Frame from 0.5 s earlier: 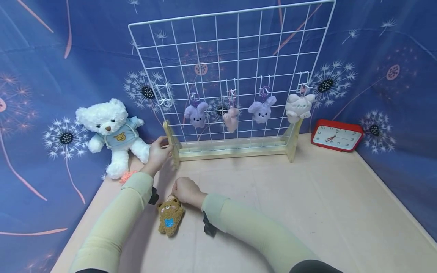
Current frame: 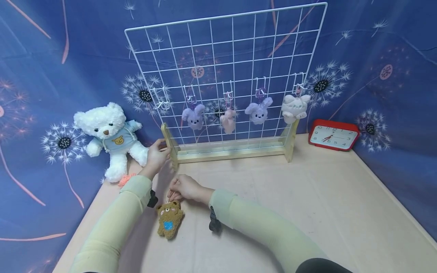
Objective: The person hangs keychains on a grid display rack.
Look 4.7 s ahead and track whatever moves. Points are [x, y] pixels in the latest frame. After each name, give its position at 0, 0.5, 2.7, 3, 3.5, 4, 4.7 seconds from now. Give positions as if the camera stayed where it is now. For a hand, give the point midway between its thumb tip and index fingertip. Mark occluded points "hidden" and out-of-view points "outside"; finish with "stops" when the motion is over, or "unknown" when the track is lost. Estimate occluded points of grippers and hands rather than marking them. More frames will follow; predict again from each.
brown plush bear keychain: [169, 219] [171, 216] [164, 143] [165, 136] [162, 131] [166, 134] hidden
right hand: [172, 190] [169, 190] [157, 116] [155, 108] [153, 101] [159, 104] unknown

